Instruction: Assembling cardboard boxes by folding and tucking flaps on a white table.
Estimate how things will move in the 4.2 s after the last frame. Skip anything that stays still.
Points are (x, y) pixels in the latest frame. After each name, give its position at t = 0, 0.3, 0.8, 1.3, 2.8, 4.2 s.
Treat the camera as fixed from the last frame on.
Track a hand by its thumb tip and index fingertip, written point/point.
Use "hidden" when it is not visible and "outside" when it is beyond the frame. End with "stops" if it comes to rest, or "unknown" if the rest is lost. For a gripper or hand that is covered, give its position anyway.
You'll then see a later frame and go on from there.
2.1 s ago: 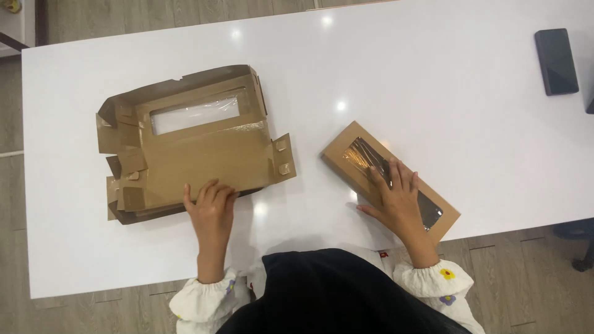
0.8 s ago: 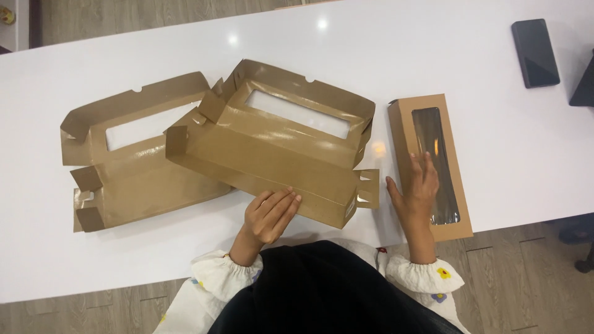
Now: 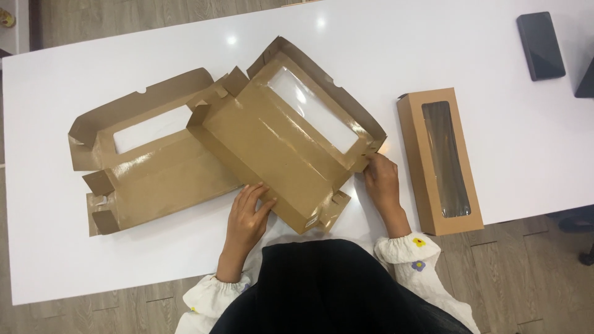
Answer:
foldable brown cardboard box with window: (288, 137) (314, 125) (339, 127) (316, 148) (334, 126) (309, 116)
left hand: (271, 205)/(274, 202) (278, 201)/(283, 194) (320, 197)/(327, 183) (361, 194)/(365, 174) (301, 172)/(317, 172) (312, 179)/(316, 187)
right hand: (367, 166)/(365, 157) (394, 155)/(404, 149) (419, 155)/(416, 167) (383, 205)/(356, 203) (332, 200)/(329, 193) (314, 188)/(328, 183)

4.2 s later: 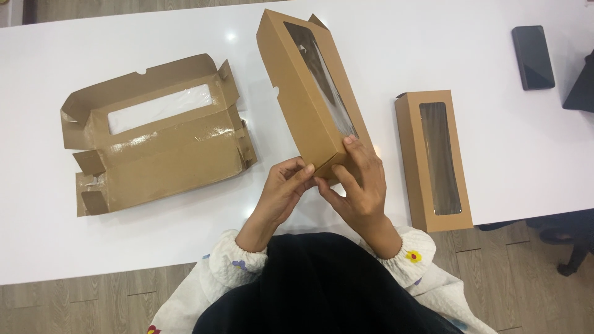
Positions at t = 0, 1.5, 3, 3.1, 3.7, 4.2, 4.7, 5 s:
foldable brown cardboard box with window: (316, 102) (297, 97) (327, 119) (323, 116) (294, 133) (313, 122) (320, 120) (321, 119)
left hand: (315, 165)/(318, 173) (297, 147)/(294, 130) (289, 153)/(299, 134) (299, 160)/(307, 139) (326, 174)/(323, 150) (325, 195)/(343, 176) (325, 195)/(338, 185) (325, 193)/(337, 183)
right hand: (316, 174)/(331, 169) (354, 174)/(346, 159) (363, 171)/(375, 176) (362, 172)/(368, 176) (339, 190)/(355, 162) (368, 162)/(424, 128) (379, 178)/(401, 160) (376, 177)/(399, 159)

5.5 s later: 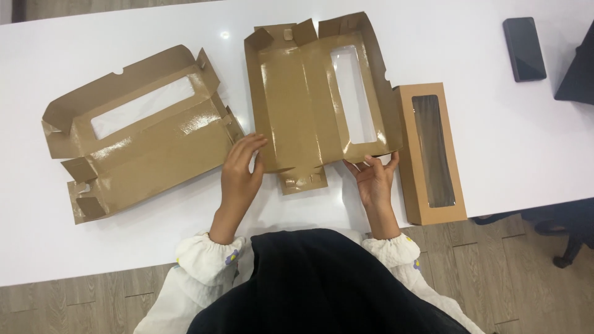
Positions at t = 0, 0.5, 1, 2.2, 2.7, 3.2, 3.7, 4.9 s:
foldable brown cardboard box with window: (320, 100) (317, 97) (300, 94) (279, 83) (237, 80) (231, 79) (206, 79) (237, 82)
left hand: (259, 155)/(267, 139) (281, 173)/(285, 165) (273, 168)/(271, 164) (281, 168)/(279, 163) (274, 171)/(277, 165) (260, 176)/(266, 160) (254, 178)/(260, 169) (249, 165)/(253, 160)
right hand: (367, 156)/(396, 143) (344, 179)/(366, 164) (314, 173)/(313, 167) (286, 162)/(285, 165) (282, 169)/(280, 169) (272, 169)/(269, 171) (265, 171)/(261, 170) (262, 175)/(275, 163)

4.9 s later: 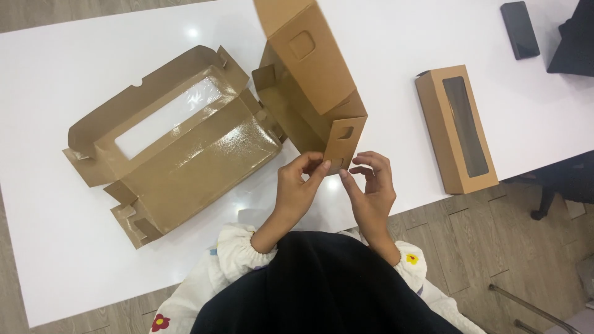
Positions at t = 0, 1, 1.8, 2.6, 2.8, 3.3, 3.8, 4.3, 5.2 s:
foldable brown cardboard box with window: (311, 82) (312, 74) (308, 87) (299, 96) (295, 95) (296, 103) (291, 102) (282, 101) (284, 110)
left hand: (330, 162)/(328, 157) (334, 163)/(330, 167) (341, 165)/(332, 172) (342, 165)/(334, 166) (335, 166)/(330, 169) (348, 174)/(349, 168) (346, 176)/(349, 158) (335, 162)/(317, 135) (337, 163)/(329, 139)
right hand: (343, 170)/(355, 157) (336, 170)/(348, 157) (343, 170)/(352, 155) (344, 167)/(351, 148) (338, 172)/(344, 153) (347, 173)/(379, 150) (348, 164)/(365, 151) (348, 165)/(356, 154) (357, 166)/(355, 159)

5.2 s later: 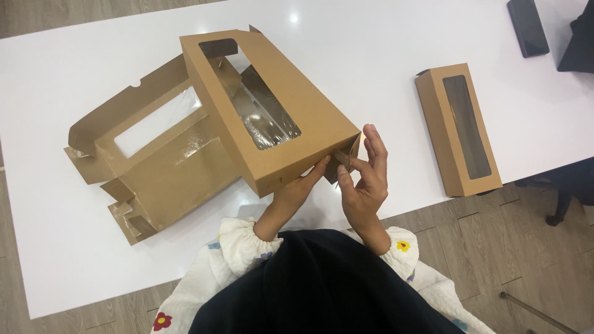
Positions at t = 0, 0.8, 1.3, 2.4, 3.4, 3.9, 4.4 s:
left hand: (324, 163)/(316, 139) (336, 161)/(325, 144) (335, 167)/(323, 148) (317, 162)/(319, 146) (287, 171)/(287, 158) (323, 168)/(325, 150) (326, 171)/(328, 152)

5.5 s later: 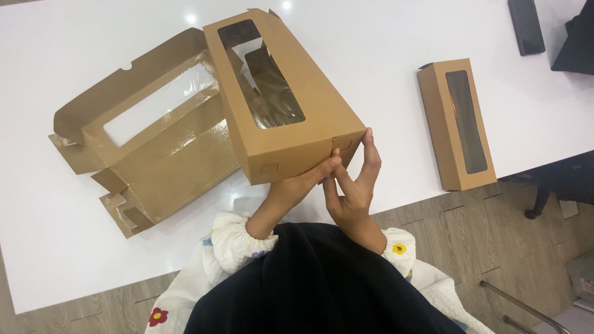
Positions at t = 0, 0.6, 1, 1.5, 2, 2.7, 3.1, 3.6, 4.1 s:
foldable brown cardboard box with window: (278, 97) (289, 97) (279, 96) (289, 91) (287, 90) (316, 91) (338, 113) (359, 95) (365, 61)
left hand: (341, 158)/(338, 154) (324, 153)/(320, 133) (329, 158)/(322, 145) (330, 152)/(328, 144) (337, 156)/(329, 151) (323, 166)/(321, 158) (328, 197)/(331, 186) (368, 183)/(356, 149) (350, 163)/(344, 140)
right hand: (327, 167)/(327, 152) (340, 161)/(375, 131) (333, 164)/(358, 140) (334, 162)/(359, 137) (332, 164)/(356, 138) (349, 161)/(341, 150) (396, 152)/(383, 141) (352, 185)/(392, 120) (412, 124)/(412, 79)

